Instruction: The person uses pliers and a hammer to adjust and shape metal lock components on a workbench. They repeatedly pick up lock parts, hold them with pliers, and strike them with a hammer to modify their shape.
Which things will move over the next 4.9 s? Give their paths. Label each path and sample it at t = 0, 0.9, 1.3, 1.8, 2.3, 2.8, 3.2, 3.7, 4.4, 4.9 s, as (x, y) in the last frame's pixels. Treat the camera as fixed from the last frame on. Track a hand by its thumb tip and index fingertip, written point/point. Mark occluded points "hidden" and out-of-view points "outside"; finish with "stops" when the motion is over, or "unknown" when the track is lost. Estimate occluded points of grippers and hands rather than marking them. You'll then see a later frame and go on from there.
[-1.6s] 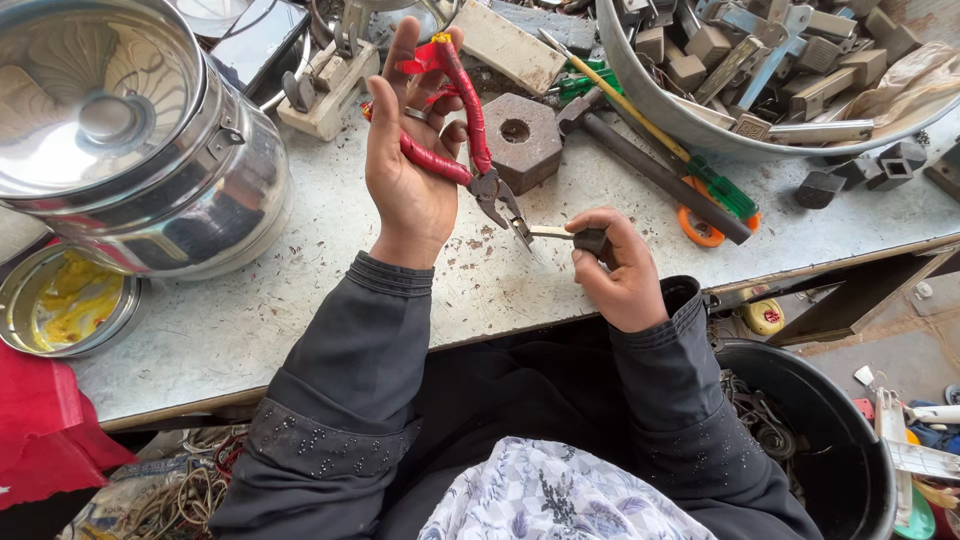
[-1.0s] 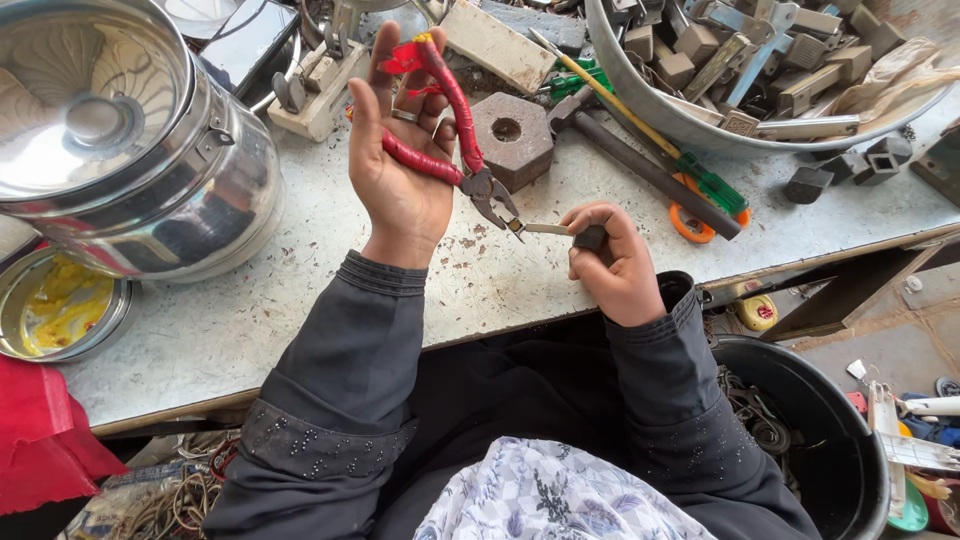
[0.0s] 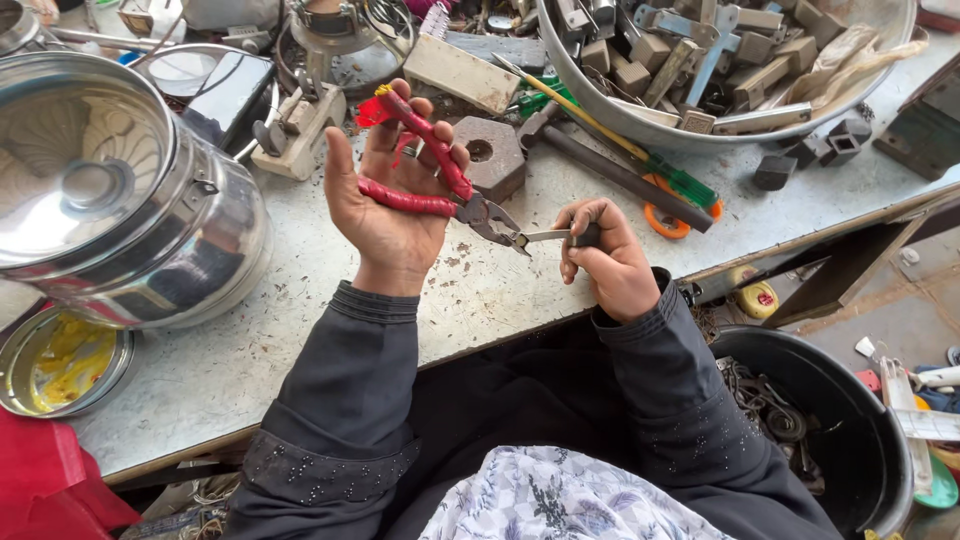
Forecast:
red-handled pliers: (449, 187) (431, 188) (418, 187) (419, 195) (423, 185) (429, 182) (451, 174) (460, 183) (481, 193) (471, 211)
metal lock latch with dark block end: (558, 235) (539, 232) (536, 237) (535, 242) (537, 239) (540, 238) (547, 236) (529, 261) (544, 249) (540, 246)
left hand: (323, 137)/(400, 85) (281, 146)/(377, 90) (275, 147)/(349, 116) (276, 135)/(358, 126) (309, 121)/(363, 94) (316, 131)/(372, 99) (348, 116)/(415, 95) (417, 122)/(439, 115) (454, 161)/(489, 130) (445, 181)/(479, 173)
right hand: (577, 254)/(581, 231) (542, 253)/(537, 214) (534, 251)/(543, 226) (534, 258)/(538, 233) (534, 254)/(539, 230) (537, 251)/(545, 230) (542, 247)/(551, 228) (515, 272)/(523, 243) (525, 260)/(530, 233) (527, 258)/(540, 212)

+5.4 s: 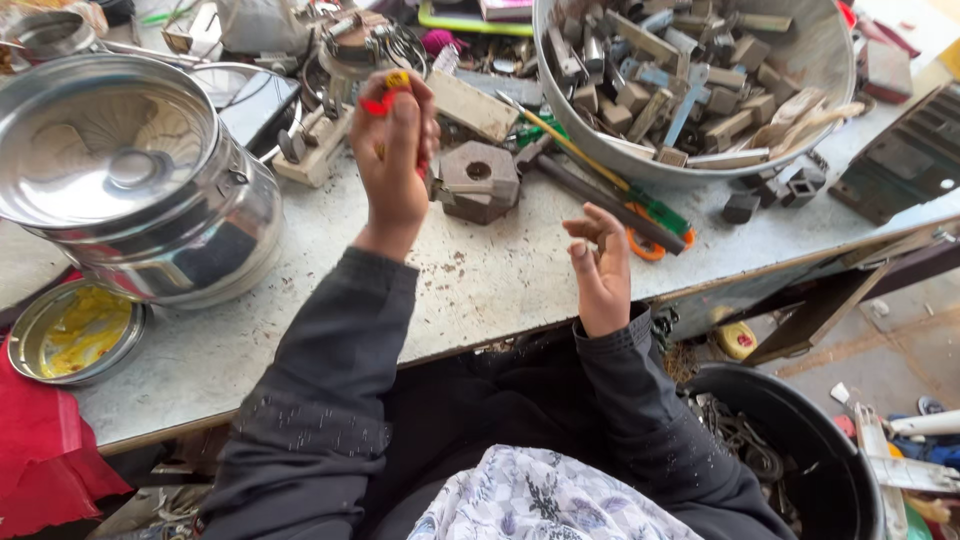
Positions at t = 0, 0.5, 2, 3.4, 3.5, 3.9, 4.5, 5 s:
red-handled pliers: (415, 143) (383, 122) (317, 72) (354, 56) (344, 39) (370, 125) (381, 144) (383, 142)
metal lock latch with dark block end: (468, 189) (448, 181) (431, 175) (445, 180) (439, 168) (446, 178) stops
left hand: (407, 99)/(426, 98) (380, 71)/(393, 83) (328, 40)/(334, 56) (375, 25)/(381, 56) (368, 23)/(378, 57) (358, 32)/(369, 64) (351, 72)/(366, 92) (376, 93)/(384, 101)
right hand: (577, 244)/(587, 208) (614, 225)/(623, 197) (409, 449)/(391, 405) (422, 462)/(373, 438) (424, 505)/(375, 500) (401, 463)/(378, 439) (426, 476)/(401, 463) (609, 221)/(606, 195)

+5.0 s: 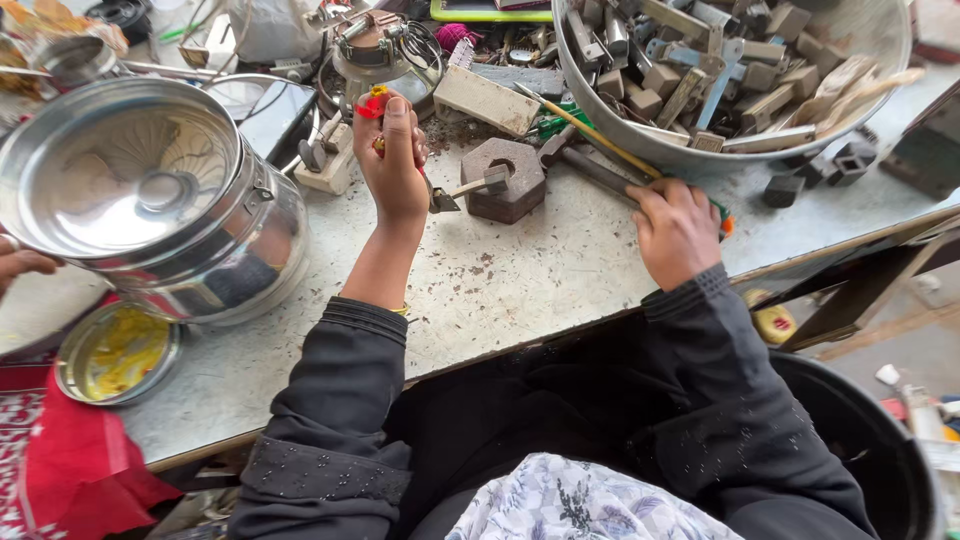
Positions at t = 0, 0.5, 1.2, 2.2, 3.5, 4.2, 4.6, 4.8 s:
red-handled pliers: (405, 150) (390, 135) (393, 136) (421, 104) (419, 108) (417, 125) (396, 147) (397, 149)
metal lock latch with dark block end: (474, 185) (465, 185) (461, 193) (481, 164) (484, 164) (477, 166) (480, 166) (475, 173)
dark-handled hammer: (612, 179) (612, 176) (554, 203) (633, 227) (625, 177) (606, 200) (655, 240) (655, 240)
left hand: (396, 101)/(404, 109) (403, 99)/(407, 103) (398, 99)/(408, 104) (438, 75)/(439, 83) (438, 83)/(443, 88) (439, 98)/(441, 100) (351, 74)/(374, 104) (343, 71)/(369, 98)
right hand: (635, 216)/(631, 189) (621, 206)/(622, 163) (572, 238)/(558, 182) (636, 269)/(640, 206) (631, 221)/(627, 156) (621, 232)/(617, 197) (574, 207)/(580, 157) (536, 195)/(531, 139)

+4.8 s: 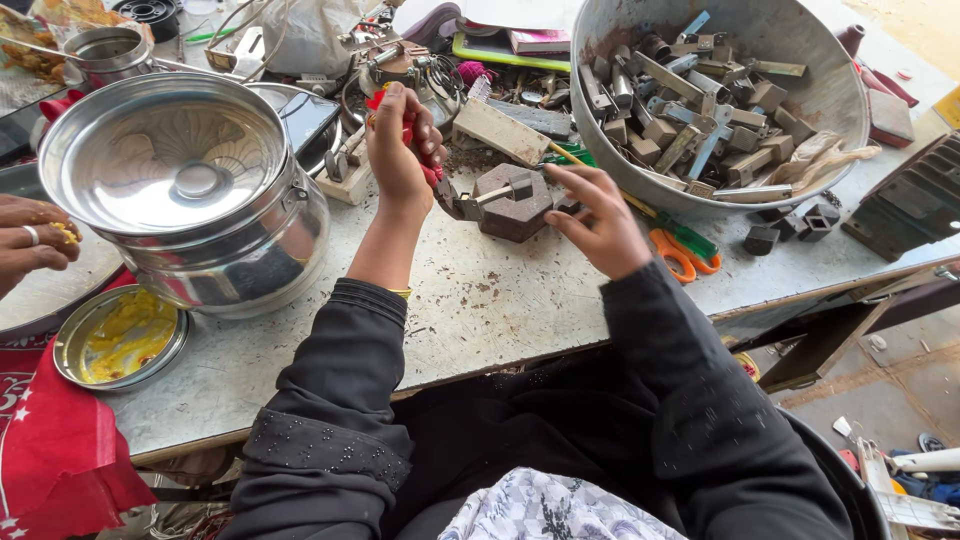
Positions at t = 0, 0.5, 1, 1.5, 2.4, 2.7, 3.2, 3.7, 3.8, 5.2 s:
red-handled pliers: (426, 162) (428, 172) (470, 169) (517, 292) (514, 298) (511, 299) (520, 296) (522, 267) (504, 236) (427, 209)
metal lock latch with dark block end: (497, 192) (505, 195) (523, 165) (517, 196) (498, 199) (504, 196) (510, 197) (503, 190) (493, 189) (498, 212)
dark-handled hammer: (570, 202) (570, 202) (570, 202) (570, 202) (620, 178) (563, 190) (719, 124) (623, 232) (619, 240) (610, 232)
left hand: (388, 85)/(408, 113) (375, 91)/(400, 121) (499, 146)/(502, 145) (542, 313)/(547, 291) (541, 312)/(540, 291) (540, 313)/(540, 290) (545, 314)/(545, 292) (544, 269)/(542, 249) (525, 234)/(521, 216) (382, 138)/(399, 156)
right hand: (550, 219)/(551, 167) (528, 206)/(527, 173) (540, 194)/(550, 147) (569, 179)/(571, 148) (683, 246)/(694, 197) (607, 241)/(601, 206) (724, 225)/(753, 156) (647, 282)/(645, 234) (639, 290)/(640, 239) (605, 248)/(595, 219)

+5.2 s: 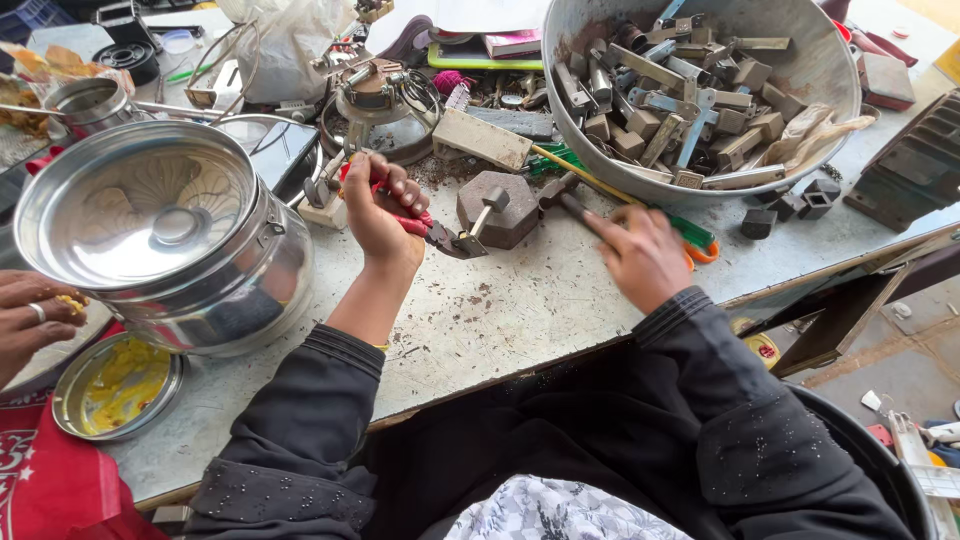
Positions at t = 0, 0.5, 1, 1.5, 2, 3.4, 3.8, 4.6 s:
red-handled pliers: (411, 220) (446, 231) (428, 236) (437, 236) (488, 291) (506, 224) (475, 219) (480, 206)
metal lock latch with dark block end: (483, 216) (511, 251) (504, 254) (506, 255) (538, 251) (569, 167) (523, 153) (538, 153)
dark-handled hammer: (597, 225) (616, 237) stops
left hand: (357, 155)/(377, 171) (416, 162)/(439, 181) (376, 163)/(401, 185) (412, 175)/(425, 198) (527, 291)/(523, 261) (529, 269)/(495, 197) (493, 265)/(474, 202) (494, 261)/(472, 179)
right hand: (597, 240)/(585, 212) (529, 260)/(516, 226) (520, 264)/(512, 232) (519, 273)/(519, 239) (526, 263)/(526, 226) (509, 211)/(505, 200) (498, 152)/(493, 133) (514, 151)/(512, 131)

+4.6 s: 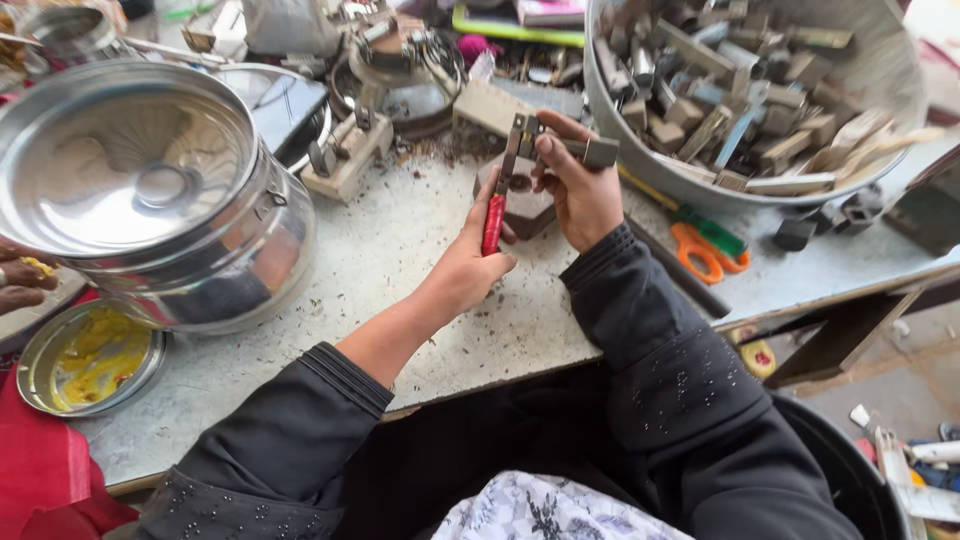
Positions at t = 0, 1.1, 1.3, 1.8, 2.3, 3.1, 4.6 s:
red-handled pliers: (498, 202) (454, 189) (447, 180) (444, 180) (446, 182) (442, 179) (434, 181)
metal lock latch with dark block end: (570, 147) (523, 172) (517, 165) (513, 167) (516, 169) (522, 173) (554, 145)
dark-handled hammer: (666, 262) (631, 238) (643, 228) (634, 225) (606, 258) (659, 223) hidden
left hand: (510, 266)/(491, 170) (470, 225)/(445, 192) (464, 217)/(439, 188) (446, 213)/(431, 191) (445, 211)/(434, 181) (439, 204)/(428, 165) (447, 191)/(436, 180)
right hand: (544, 143)/(542, 118) (643, 259)/(651, 218) (656, 251)/(661, 217) (606, 234)/(607, 187) (585, 272)/(567, 223) (532, 208)/(532, 165) (556, 161)/(568, 136)

